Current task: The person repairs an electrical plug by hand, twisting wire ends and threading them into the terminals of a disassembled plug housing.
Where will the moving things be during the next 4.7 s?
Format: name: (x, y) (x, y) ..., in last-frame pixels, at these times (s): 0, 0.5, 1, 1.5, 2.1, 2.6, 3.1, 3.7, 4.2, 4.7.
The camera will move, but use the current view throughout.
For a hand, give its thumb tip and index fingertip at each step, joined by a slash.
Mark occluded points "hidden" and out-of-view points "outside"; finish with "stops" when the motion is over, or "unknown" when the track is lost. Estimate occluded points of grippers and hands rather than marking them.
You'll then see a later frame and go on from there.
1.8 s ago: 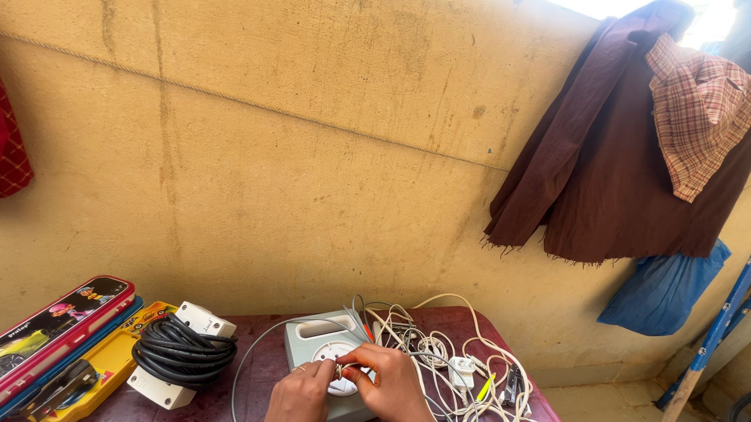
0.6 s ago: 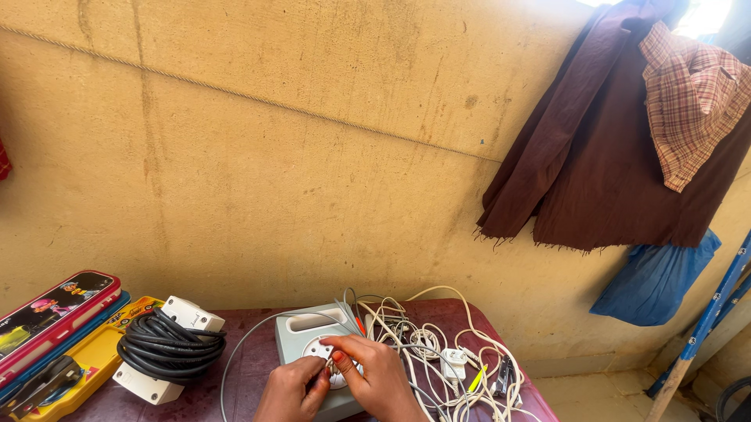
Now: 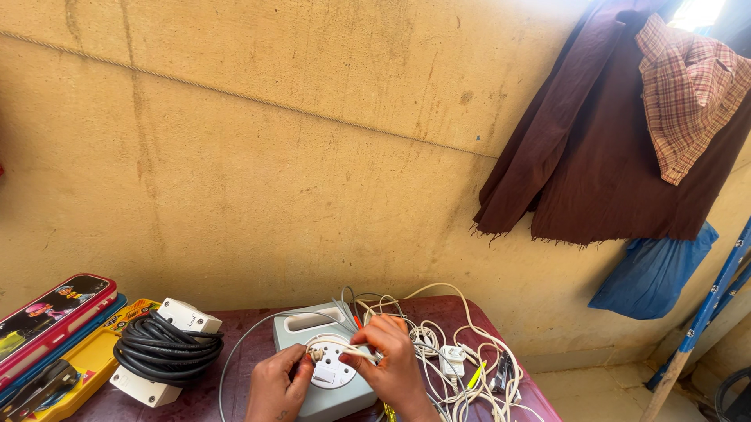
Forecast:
cream electrical wire with knotted end: (332, 343) (338, 327) (349, 304) (320, 349) (319, 349) (311, 340) (310, 342) (313, 347) stops
left hand: (308, 359)/(309, 355) (280, 347)/(275, 348) (301, 357)/(302, 361) (307, 360)/(306, 368) (312, 356)/(321, 358) (305, 347)/(316, 346) (299, 348)/(301, 340) (293, 363)/(299, 356) (295, 362)/(305, 355) (290, 365)/(300, 358)
right hand: (334, 358)/(358, 348) (409, 318)/(417, 337) (398, 321)/(408, 285) (332, 351)/(312, 331) (327, 348)/(320, 339) (326, 344)/(334, 354) (315, 377)/(322, 378) (315, 374)/(325, 377) (318, 363)/(320, 338) (342, 346)/(339, 340)

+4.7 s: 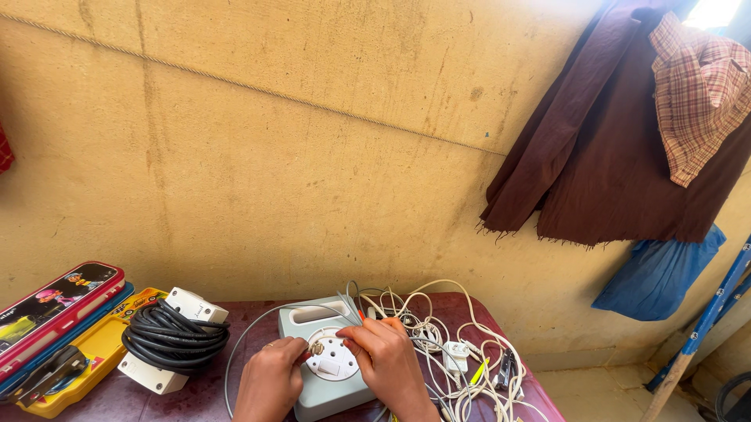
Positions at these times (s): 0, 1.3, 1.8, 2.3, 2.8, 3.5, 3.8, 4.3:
cream electrical wire with knotted end: (319, 346) (315, 317) (331, 315) (346, 319) (380, 341) (341, 303) (332, 326) (320, 330)
left hand: (292, 361)/(302, 353) (306, 336)/(280, 322) (274, 332)/(268, 312) (251, 324)/(246, 322) (297, 334)/(296, 337) (298, 337)/(298, 337) (304, 339)/(307, 339) (312, 346)/(313, 322)
right hand: (346, 342)/(343, 336) (342, 336)/(343, 329) (378, 327)/(375, 317) (417, 312)/(425, 316) (494, 318)/(503, 298) (392, 312)/(395, 311) (337, 333)/(338, 331) (321, 342)/(323, 341)

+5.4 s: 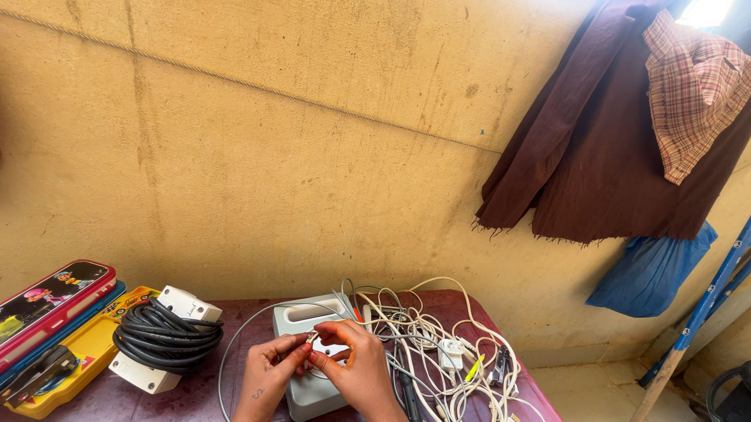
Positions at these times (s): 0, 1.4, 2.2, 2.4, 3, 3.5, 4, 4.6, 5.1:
cream electrical wire with knotted end: (315, 339) (294, 346) (293, 342) (295, 343) (304, 339) (314, 344) (310, 337) (311, 341) (310, 345)
left hand: (308, 348)/(315, 339) (283, 344)/(288, 336) (284, 346)/(286, 338) (284, 346)/(287, 337) (294, 345)/(297, 336) (305, 356)/(308, 339) (301, 352)/(303, 343) (308, 351)/(305, 335) (306, 351)/(299, 350)
right hand: (310, 353)/(316, 329) (313, 365)/(306, 328) (297, 357)/(303, 325) (298, 354)/(304, 328) (315, 341)/(314, 331) (322, 339)/(318, 333) (308, 349)/(309, 337) (316, 349)/(313, 340) (316, 351)/(317, 340)

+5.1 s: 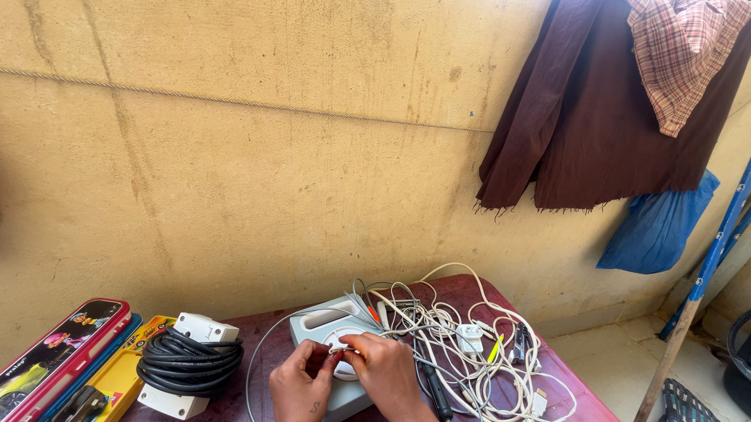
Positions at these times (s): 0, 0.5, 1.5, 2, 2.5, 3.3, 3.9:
cream electrical wire with knotted end: (338, 348) (342, 351) (325, 357) (328, 364) (339, 339) (334, 344) (334, 347)
left hand: (335, 354)/(328, 354) (338, 349)/(335, 352) (314, 346)/(319, 361) (324, 349)/(329, 360) (338, 356)/(337, 344) (326, 350)/(327, 337) (328, 351)/(328, 340)
right hand: (345, 353)/(344, 342) (345, 352)/(349, 349) (334, 364)/(329, 347) (339, 360)/(335, 352) (346, 349)/(343, 347) (334, 345)/(344, 357) (343, 342)/(348, 357)

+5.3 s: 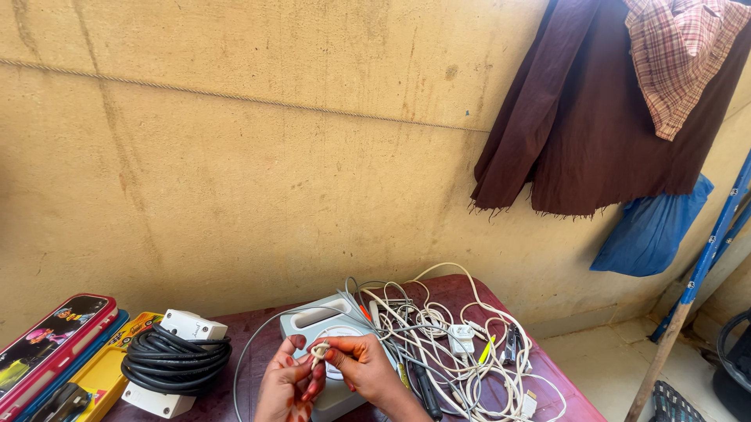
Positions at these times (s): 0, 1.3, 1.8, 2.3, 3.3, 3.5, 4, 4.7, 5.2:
left hand: (311, 358)/(304, 344) (315, 348)/(313, 340) (305, 350)/(309, 347) (306, 350)/(311, 354) (308, 348)/(314, 354) (311, 348)/(319, 358) (306, 348)/(313, 363) (308, 351)/(313, 366) (315, 367)/(323, 340)
right hand: (325, 354)/(312, 349) (326, 348)/(317, 354) (320, 356)/(312, 353) (317, 360)/(321, 341) (313, 368)/(315, 351) (316, 367)/(324, 353) (316, 369)/(323, 352) (320, 363)/(324, 351) (330, 354)/(330, 349)

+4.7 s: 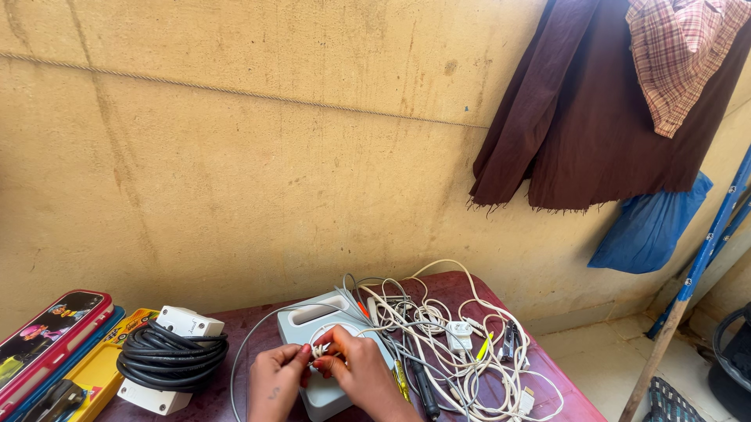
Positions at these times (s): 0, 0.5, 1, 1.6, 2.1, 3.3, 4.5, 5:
cream electrical wire with knotted end: (319, 349) (330, 343) (316, 344) (301, 340) (312, 341) (317, 355) (324, 357) (318, 361)
left hand: (308, 347)/(312, 362) (314, 363)/(323, 335) (301, 351)/(304, 338) (291, 343)/(290, 340) (299, 342)/(301, 338) (303, 355)/(312, 362) (312, 365)/(312, 355) (306, 370)/(308, 358)
right hand: (319, 358)/(323, 347) (329, 349)/(330, 345) (329, 345)/(317, 344) (318, 353)/(316, 369) (321, 351)/(320, 359) (327, 359)/(310, 351) (327, 368)/(317, 353) (333, 372)/(316, 357)

